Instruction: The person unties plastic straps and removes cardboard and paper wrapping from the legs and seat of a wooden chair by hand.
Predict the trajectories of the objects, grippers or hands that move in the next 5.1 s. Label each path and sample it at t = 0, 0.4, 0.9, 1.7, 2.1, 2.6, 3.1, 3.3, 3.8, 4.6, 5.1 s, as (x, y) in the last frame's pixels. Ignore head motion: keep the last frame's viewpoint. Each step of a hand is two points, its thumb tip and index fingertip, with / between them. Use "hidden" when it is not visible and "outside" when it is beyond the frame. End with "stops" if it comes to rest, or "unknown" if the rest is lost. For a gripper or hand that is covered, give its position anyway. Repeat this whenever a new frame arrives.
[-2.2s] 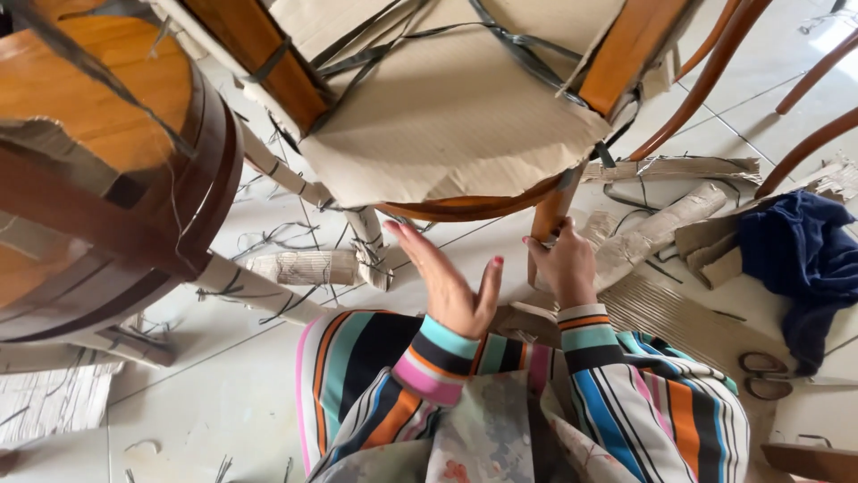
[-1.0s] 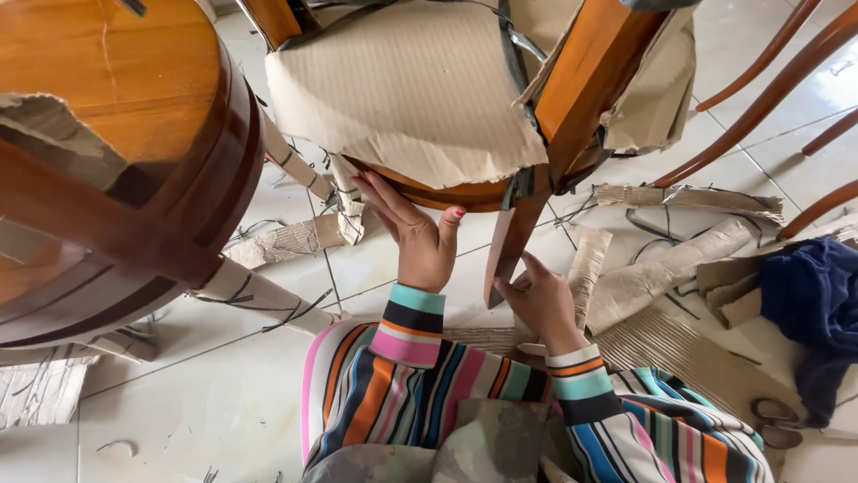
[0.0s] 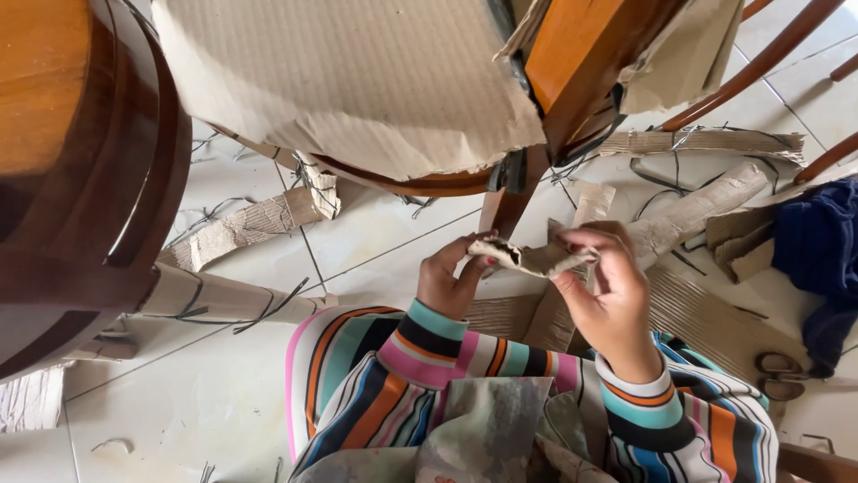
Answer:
torn folded cardboard piece: (534, 258) (520, 243) (516, 226) (518, 236) stops
rolled cardboard tube: (690, 215) (690, 215) (690, 215) (690, 215) (690, 215) (672, 233) (595, 220) (587, 220) (654, 250) (659, 327) (659, 327)
narrow flat cardboard strip: (590, 215) (590, 215) (590, 215) (590, 215) (590, 215) (567, 241) (535, 230) stops
black plastic strap: hidden hidden hidden hidden hidden (651, 200) (651, 200) (651, 200) (651, 200) (651, 200) (626, 222)
left hand: (496, 256)/(494, 248) (489, 252)/(489, 244) (491, 247)/(461, 218) (561, 330)/(579, 329) (566, 328)/(583, 310) (567, 319)/(581, 284) (557, 325)/(585, 299) (557, 314)/(562, 290) (562, 303)/(596, 295) (610, 252)/(627, 244) (605, 226)/(611, 214)
right hand: (546, 261)/(568, 234) (545, 246)/(580, 235) (533, 234)/(575, 205) (586, 338)/(593, 319) (601, 284)/(617, 274) (575, 293)/(572, 302) (559, 329)/(555, 341) (575, 329)/(553, 317) (652, 222)/(695, 227) (662, 245)/(665, 193) (633, 252)/(632, 253)

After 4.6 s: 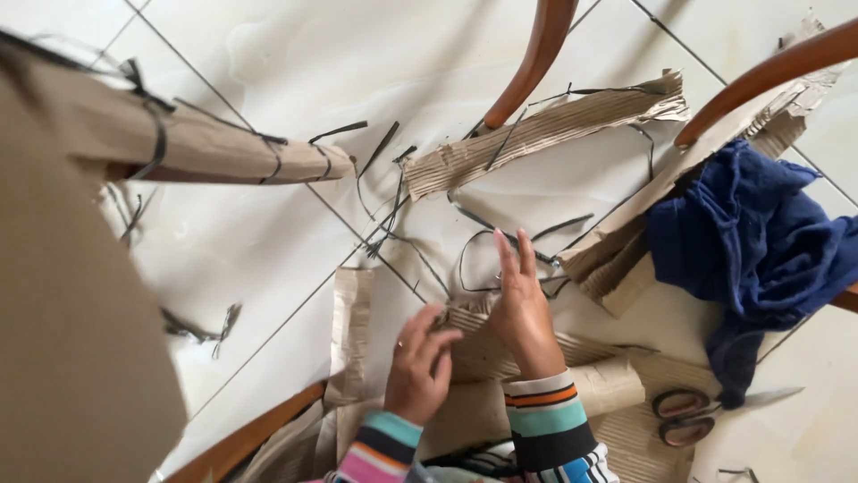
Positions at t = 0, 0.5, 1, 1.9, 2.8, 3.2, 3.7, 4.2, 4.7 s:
torn folded cardboard piece: (288, 443) (288, 443) (288, 443) (288, 443) outside outside outside outside outside
long corrugated cardboard strip with ties: (543, 131) (543, 131) (542, 243) (462, 319) stops
black plastic strap: (489, 225) (490, 244) (440, 414) (362, 398) (299, 437) (260, 461) outside outside outside
tangle of black plastic straps: (550, 268) (545, 271) (489, 357) outside outside stops
left hand: (440, 351)/(455, 338) (448, 284)/(449, 269) (378, 446)/(375, 437) outside/(171, 466) outside outside outside outside outside
right hand: (511, 306)/(500, 233) (503, 285)/(502, 288) (445, 431)/(451, 395) (374, 430)/(381, 422) (325, 472)/(330, 475) outside outside outside outside

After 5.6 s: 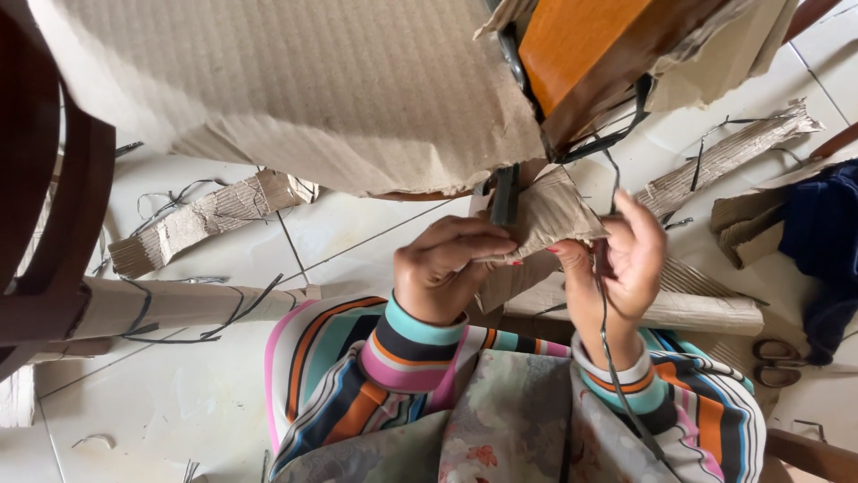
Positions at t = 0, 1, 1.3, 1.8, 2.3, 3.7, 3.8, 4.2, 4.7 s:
torn folded cardboard piece: (543, 221) (507, 214) (509, 212) (512, 213) (513, 223) (507, 227) (504, 228) (488, 232) (489, 229)
black plastic strap: (603, 309) (548, 262) (535, 274) (526, 228) (640, 218) hidden hidden hidden (458, 232)
left hand: (512, 251)/(511, 244) (471, 191)/(447, 206) (494, 215)/(475, 196) (503, 207)/(487, 195) (503, 209)/(486, 197) (499, 184)/(479, 189) (501, 185)/(481, 183) (504, 190)/(496, 169) (483, 172)/(461, 163)
right hand: (552, 243)/(612, 208) (540, 169)/(574, 178) (541, 178)/(558, 178) (595, 244)/(571, 230) (657, 244)/(658, 251) (495, 212)/(519, 208) (489, 211)/(512, 204) (479, 213)/(509, 206) (482, 204)/(517, 184)

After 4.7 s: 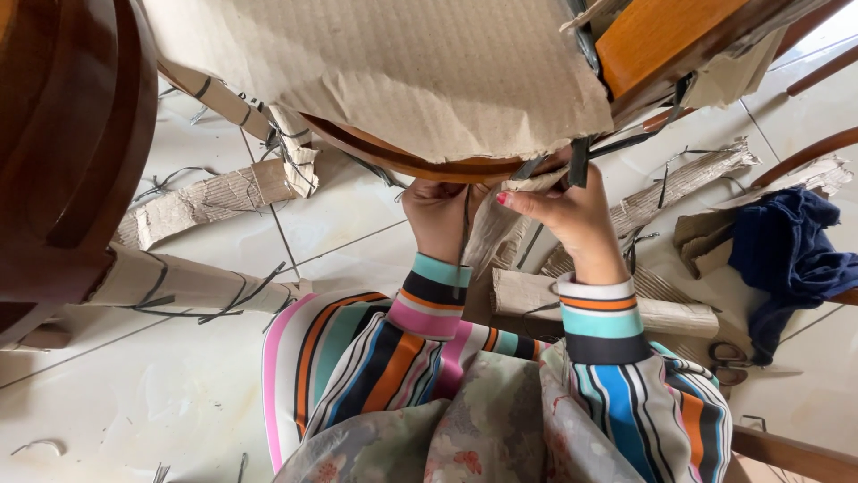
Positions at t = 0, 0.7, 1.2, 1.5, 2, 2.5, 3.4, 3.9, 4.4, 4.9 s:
torn folded cardboard piece: (496, 225) (521, 212) (519, 233) (531, 194) (535, 191) (501, 207) stops
black plastic strap: (465, 228) (513, 228) (569, 220) (568, 212) (565, 219) (532, 206) (533, 214) (516, 211) (516, 201) (525, 199)
left hand: (492, 173)/(472, 163) (510, 204)/(516, 200) (532, 210)/(535, 202) (541, 216)/(548, 204) (540, 224)/(554, 208) (533, 206)/(537, 200) (520, 224)/(523, 215) (496, 218)/(503, 215) (485, 207)/(491, 204) (480, 194)/(475, 189)
right hand: (495, 200)/(526, 185) (505, 193)/(560, 168) (587, 198)/(620, 196) (553, 243)/(563, 239) (534, 255)/(533, 250) (550, 213)/(542, 219) (552, 221)/(543, 222) (546, 213)/(530, 219) (556, 219)/(541, 236) (540, 220)/(548, 242)

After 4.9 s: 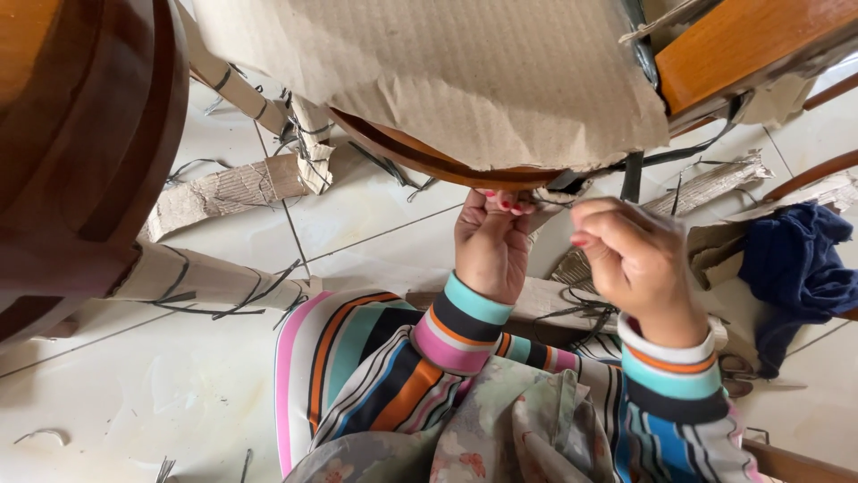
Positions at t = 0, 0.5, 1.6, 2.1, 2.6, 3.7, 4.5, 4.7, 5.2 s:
black plastic strap: (552, 201) (550, 195) (583, 209) (567, 208) (559, 199) (554, 205) (551, 205) stops
left hand: (504, 195)/(499, 189) (488, 191)/(491, 189) (557, 203)/(568, 199) (561, 207)/(568, 200) (551, 210)/(548, 202) (541, 217)/(507, 191) (549, 209)/(495, 201) (532, 210)/(498, 213) (508, 196)/(483, 209)
right hand: (572, 223)/(578, 247) (564, 206)/(581, 226) (592, 222)/(592, 236) (558, 222)/(572, 207) (566, 208)/(560, 215) (563, 216)/(559, 213) (557, 217)/(561, 213) (548, 220)/(552, 217) (590, 196)/(581, 204)

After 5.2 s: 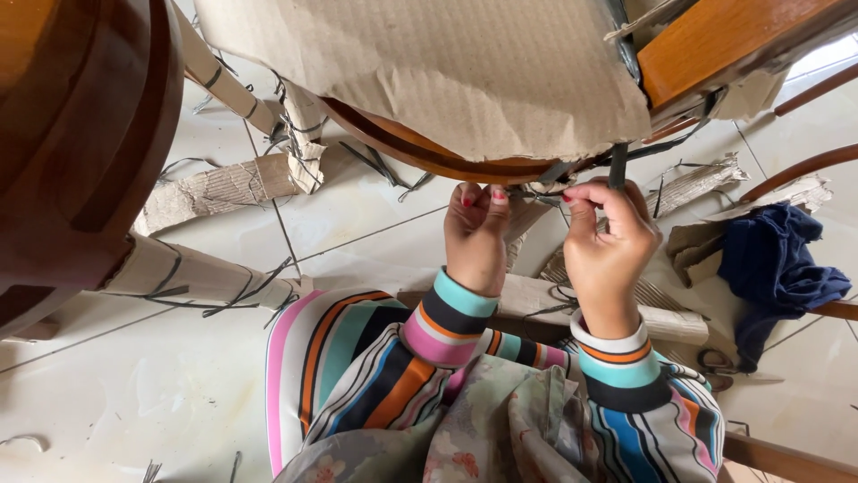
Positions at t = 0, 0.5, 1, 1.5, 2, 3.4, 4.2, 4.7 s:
black plastic strap: (547, 311) (547, 311) (547, 311) (536, 302) (556, 219) (451, 210) (467, 225) (526, 244)
left hand: (498, 191)/(475, 204) (501, 310)/(503, 297) (518, 374)/(524, 361) (516, 357)/(511, 330) (461, 259)/(458, 232) (515, 185)/(500, 175) (505, 187)/(508, 186) (515, 199)/(518, 195)
right hand: (577, 189)/(569, 196) (568, 294)/(569, 286) (538, 318)/(534, 310) (529, 307)/(530, 303) (589, 242)/(580, 238) (573, 193)/(562, 192) (557, 215)/(571, 208) (578, 246)/(583, 250)

